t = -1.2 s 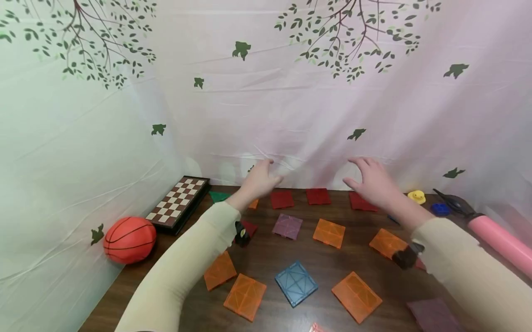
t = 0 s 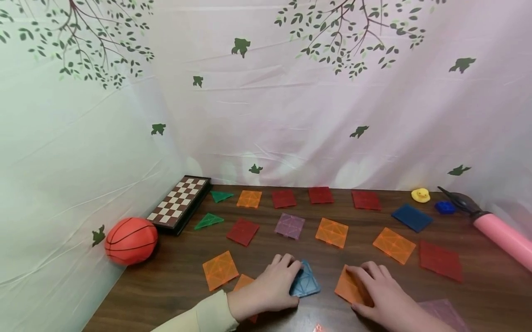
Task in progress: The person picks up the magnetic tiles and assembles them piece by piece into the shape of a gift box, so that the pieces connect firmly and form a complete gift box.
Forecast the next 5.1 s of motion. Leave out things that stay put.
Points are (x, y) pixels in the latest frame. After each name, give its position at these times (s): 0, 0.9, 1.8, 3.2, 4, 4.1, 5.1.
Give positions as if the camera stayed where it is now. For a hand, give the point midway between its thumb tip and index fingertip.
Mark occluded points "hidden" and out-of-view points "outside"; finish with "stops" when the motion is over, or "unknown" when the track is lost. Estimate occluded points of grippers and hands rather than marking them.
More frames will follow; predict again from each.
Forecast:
orange square tile: (356, 289) (337, 275) (333, 271) stops
purple square tile: (289, 226) (289, 226) (289, 226) (293, 227) (301, 239) stops
left hand: (305, 288) (310, 280) (316, 279) (299, 230) (307, 242) (308, 244) (310, 251)
right hand: (351, 293) (336, 281) (332, 241) (335, 273) (330, 271) stops

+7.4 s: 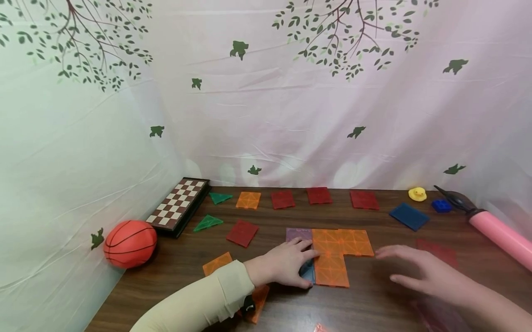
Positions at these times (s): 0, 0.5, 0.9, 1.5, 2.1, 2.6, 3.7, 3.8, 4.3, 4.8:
purple square tile: (437, 315) (436, 315) (418, 306) (372, 278) (360, 271) stops
orange square tile: (258, 302) (258, 302) (258, 302) (258, 302) (258, 302) (258, 302) (268, 263) (269, 263) (276, 263) (276, 263)
left hand: (322, 272) (321, 271) (321, 271) (321, 271) (320, 270) (279, 274) (277, 270) (279, 270) (259, 243) (253, 235)
right hand: (389, 271) (441, 320) (423, 313) (375, 287) (362, 280) (352, 270) stops

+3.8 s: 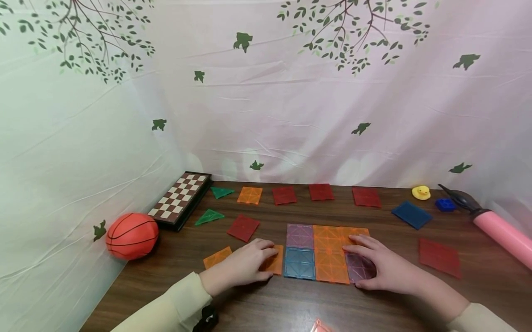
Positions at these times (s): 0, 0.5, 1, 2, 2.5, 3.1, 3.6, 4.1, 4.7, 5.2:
red square tile: (243, 228) (243, 228) (248, 227) (277, 233) stops
red square tile: (321, 192) (321, 192) (321, 192) (321, 192) (321, 192) (319, 193) (321, 197) (324, 211) (324, 215) (326, 219)
left hand: (280, 266) (260, 239) (255, 231) (279, 237) (296, 265) stops
right hand: (353, 268) (353, 268) (354, 269) (354, 268) (349, 248) (322, 198) (325, 205) (326, 217) (322, 215) (296, 200)

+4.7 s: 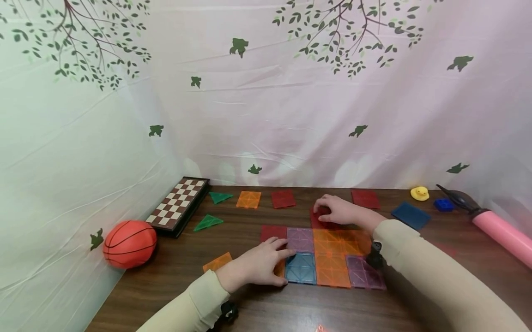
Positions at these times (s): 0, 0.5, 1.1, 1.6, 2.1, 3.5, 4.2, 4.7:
red square tile: (283, 199) (283, 199) (292, 208) (296, 216) (299, 218) stops
orange square tile: (322, 329) (322, 329) (322, 329) (322, 329) (322, 329) hidden (342, 316) (341, 307)
right hand: (321, 218) (295, 204) (300, 218) (297, 219) (307, 224) unknown

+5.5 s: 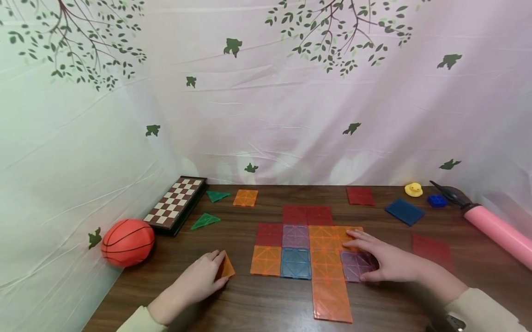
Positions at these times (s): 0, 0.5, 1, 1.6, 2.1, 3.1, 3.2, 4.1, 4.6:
orange square tile: (349, 237) (349, 237) (349, 237) (349, 237) (349, 237) (350, 232) (349, 232) (341, 227) (340, 227)
purple square tile: (357, 267) (357, 267) (357, 267) (357, 267) (357, 267) (359, 261) (357, 261) (347, 255) (346, 254)
orange square tile: (332, 301) (332, 301) (332, 301) (332, 301) (332, 301) (333, 298) (334, 296) (335, 274) (330, 273)
orange square tile: (223, 267) (241, 299) (279, 303) (296, 295) (305, 302) (306, 303) (308, 297) (300, 280) (296, 270)
left hand: (229, 270) (251, 308) (288, 315) (307, 306) (325, 303) (328, 305) (329, 306) (334, 282) (320, 265)

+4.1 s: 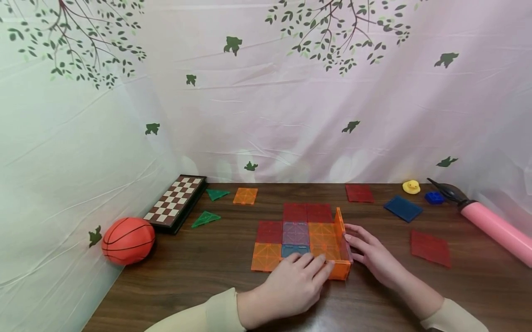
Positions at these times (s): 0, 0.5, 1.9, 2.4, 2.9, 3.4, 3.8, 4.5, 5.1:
light blue square tile: (295, 251) (295, 251) (295, 251) (295, 251) (295, 251) (292, 247) (287, 238) (286, 235) (285, 230)
orange square tile: (327, 253) (327, 253) (327, 253) (327, 253) (327, 253) (320, 250) (305, 254) (293, 253) (284, 246)
orange square tile: (322, 234) (322, 234) (322, 234) (322, 234) (322, 234) (323, 234) (320, 241) (319, 249) (314, 247)
purple square tile: (296, 233) (296, 233) (296, 233) (296, 233) (296, 233) (296, 230) (301, 226) (310, 230) (312, 230)
orange square tile: (340, 224) (339, 223) (339, 223) (339, 223) (339, 223) (341, 225) (339, 247) (330, 264) (318, 264)
purple square tile: (347, 251) (346, 250) (346, 249) (346, 249) (346, 249) (343, 252) (318, 268) (297, 270) (285, 262)
orange square tile: (266, 257) (266, 257) (269, 252) (277, 246) (278, 245) (276, 242) (273, 222) (281, 214) (284, 209)
red square tile: (269, 231) (269, 231) (272, 225) (279, 221) (279, 220) (281, 218) (292, 210) (306, 210) (311, 210)
red square tile: (319, 213) (319, 213) (319, 213) (319, 213) (319, 213) (323, 214) (336, 225) (349, 250) (347, 257)
red square tile: (295, 212) (295, 212) (295, 212) (295, 212) (295, 212) (298, 211) (315, 211) (333, 226) (339, 230)
orange square tile: (335, 270) (330, 269) (330, 269) (330, 269) (330, 269) (324, 271) (295, 270) (276, 258) (270, 247)
orange square tile: (301, 276) (297, 266) (297, 266) (297, 266) (297, 266) (289, 262) (274, 245) (271, 228) (272, 220)
left hand: (334, 278) (320, 261) (264, 230) (281, 236) (283, 248) (279, 245) (269, 230) (268, 227) (274, 224)

